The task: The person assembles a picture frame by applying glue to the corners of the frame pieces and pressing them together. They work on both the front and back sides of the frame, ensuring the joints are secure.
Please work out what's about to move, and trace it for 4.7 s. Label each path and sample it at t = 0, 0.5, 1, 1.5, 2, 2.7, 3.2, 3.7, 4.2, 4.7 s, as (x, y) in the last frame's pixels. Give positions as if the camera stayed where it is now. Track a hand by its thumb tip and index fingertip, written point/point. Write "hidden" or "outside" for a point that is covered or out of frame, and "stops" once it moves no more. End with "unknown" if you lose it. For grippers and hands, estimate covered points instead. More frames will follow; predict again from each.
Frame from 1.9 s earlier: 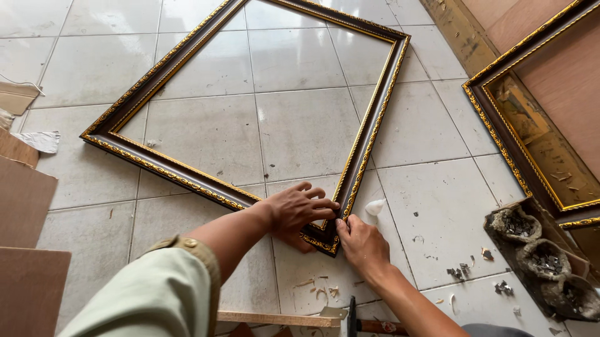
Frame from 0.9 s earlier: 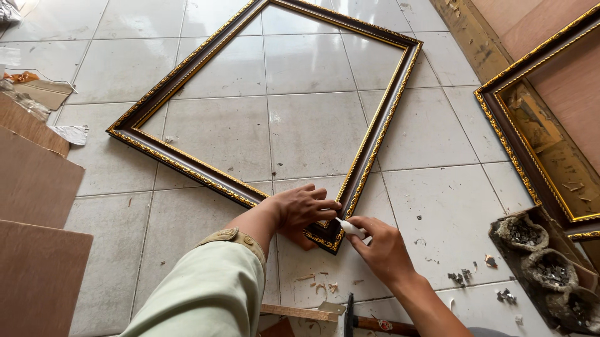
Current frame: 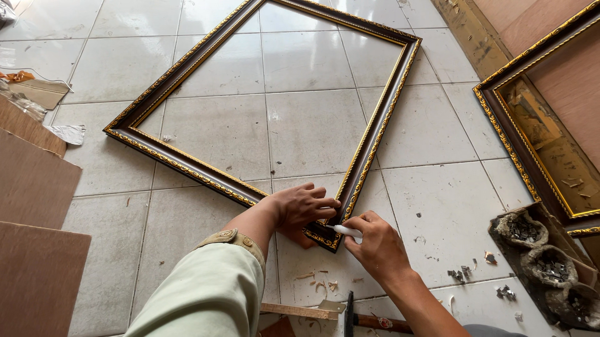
right hand: (348, 237)/(343, 227) (345, 237)/(342, 227) (346, 236)/(342, 231) (344, 235)/(346, 236) (344, 235)/(353, 239) (342, 233)/(345, 234) (342, 233)/(348, 236) (340, 233)/(340, 232) (340, 228)/(342, 225) (340, 229)/(341, 225)

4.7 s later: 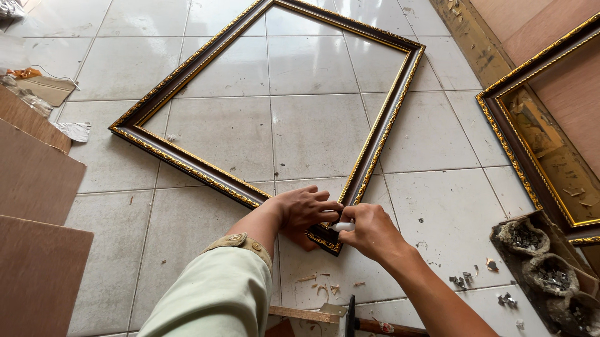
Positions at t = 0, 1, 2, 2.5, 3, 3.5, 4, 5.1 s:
small white glue bottle with orange label: (345, 227) (388, 218) (415, 214) stops
left hand: (312, 248)/(331, 219) (310, 247)/(330, 218) (315, 248)/(340, 209) (319, 249)/(334, 212) (320, 255)/(329, 225) (318, 254)/(334, 216) (320, 254)/(329, 225) (318, 254)/(329, 230)
right hand: (342, 234)/(344, 230) (386, 223)/(391, 213) (357, 187)/(363, 205) stops

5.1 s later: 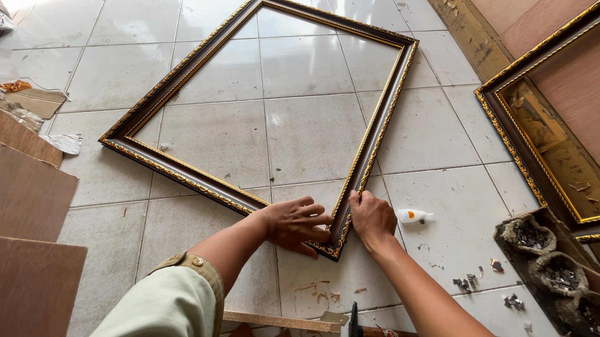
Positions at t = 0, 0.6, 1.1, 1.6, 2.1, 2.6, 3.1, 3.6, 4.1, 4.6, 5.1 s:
dark brown picture frame with gold trim: (269, 114) (270, 114) (270, 116) (270, 117) (273, 116) (273, 114) (280, 118) (286, 137) stops
small white glue bottle with orange label: (412, 215) (412, 215) (412, 215) (412, 215) (412, 215) (412, 215) (412, 215) (405, 225) (335, 304) (336, 314) (345, 313)
left hand: (315, 261)/(326, 235) (318, 257)/(337, 230) (317, 256)/(332, 218) (317, 255)/(332, 219) (318, 256)/(337, 227) (319, 255)/(336, 221) (307, 263)/(302, 267) (344, 324)/(337, 312) (341, 336)/(331, 291) (330, 322)/(329, 301) (312, 320)/(323, 298)
right hand: (355, 192)/(362, 208) (356, 192)/(362, 209) (357, 191)/(362, 209) (357, 191)/(362, 209) (355, 193)/(362, 209) (355, 193)/(363, 206) (344, 249)/(346, 270) (408, 223)/(402, 220) outside/(352, 248) (333, 325)/(318, 315) (359, 302)/(342, 289)

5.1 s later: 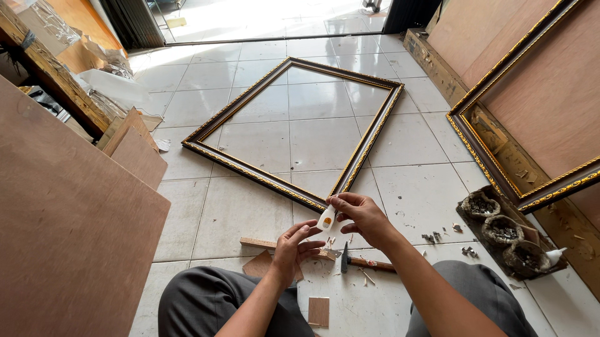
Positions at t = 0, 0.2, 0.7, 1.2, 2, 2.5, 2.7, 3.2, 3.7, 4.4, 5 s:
dark brown picture frame with gold trim: (298, 127) (298, 127) (298, 127) (298, 127) (298, 127) (291, 122) (287, 115) (285, 108) (287, 111) (295, 121) (304, 124)
small white glue bottle with orange label: (327, 219) (328, 223) (328, 268) hidden hidden hidden hidden hidden hidden hidden hidden
left hand: (308, 227)/(317, 222) (310, 229)/(318, 223) (298, 225)/(308, 221) (298, 224)/(309, 220) (302, 225)/(311, 223) (290, 184)/(275, 191) (288, 172)/(267, 185) (295, 187)/(275, 166) (282, 202)/(273, 172) (293, 184)/(285, 167) (297, 174)/(286, 167)
right hand: (332, 200)/(325, 202) (329, 204)/(326, 206) (322, 247)/(329, 257) (331, 199)/(330, 192) (345, 203)/(340, 199) (341, 187)/(343, 178) (336, 179)/(340, 184) (301, 174)/(303, 168) (311, 188)/(315, 169) (334, 181)/(350, 168) (330, 198)/(335, 183)

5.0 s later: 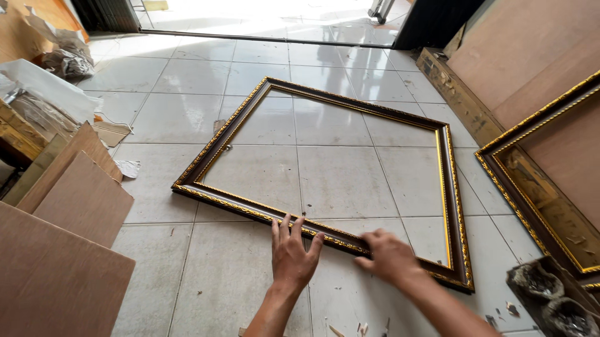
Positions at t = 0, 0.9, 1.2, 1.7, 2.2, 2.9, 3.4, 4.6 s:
dark brown picture frame with gold trim: (337, 170) (297, 173) (290, 168) (279, 179) (291, 162) (286, 164) (292, 162) (294, 156)
left hand: (321, 234)/(302, 218) (362, 279)/(344, 242) (321, 289)/(325, 251) (331, 277)/(329, 251) (307, 253)/(307, 237) (362, 305)/(335, 255) (363, 308)/(339, 264) (399, 321)/(390, 280)
right hand: (356, 261)/(360, 237) (379, 226)/(378, 214) (360, 229)/(363, 214) (405, 201)/(409, 184) (410, 224)/(407, 217) (364, 244)/(378, 260) (363, 248)/(375, 269) (429, 267)/(427, 275)

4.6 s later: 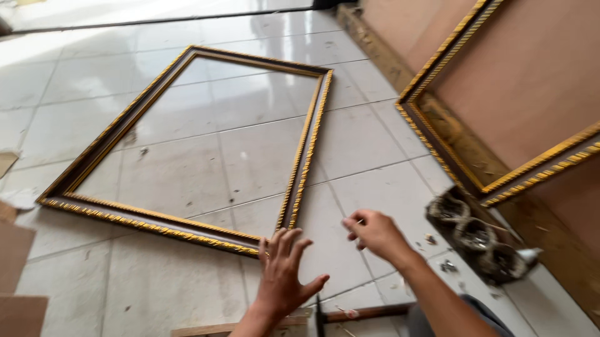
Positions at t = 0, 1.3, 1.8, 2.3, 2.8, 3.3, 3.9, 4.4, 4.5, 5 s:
small white glue bottle: (529, 256) (325, 274) (318, 266) (308, 267) (309, 263) (296, 259) (302, 254) (306, 260) stops
small metal blade: hidden hidden hidden hidden hidden hidden (330, 248) (316, 247) stops
left hand: (326, 278)/(311, 244) (329, 278)/(331, 271) (324, 270)/(315, 272) (317, 264)/(309, 269) (319, 263)/(311, 269) (306, 261)/(301, 254) (310, 252)/(312, 262) (311, 258)/(325, 252) (314, 258)/(323, 259) (316, 258)/(315, 268)
right hand: (346, 222)/(347, 230) (328, 269)/(331, 264) (332, 258)/(329, 255) (327, 259)/(327, 265) (321, 257)/(322, 258) (312, 314)/(308, 303) (329, 255)/(338, 262) (320, 253)/(319, 257) (319, 253)/(320, 261) (320, 253)/(328, 265)

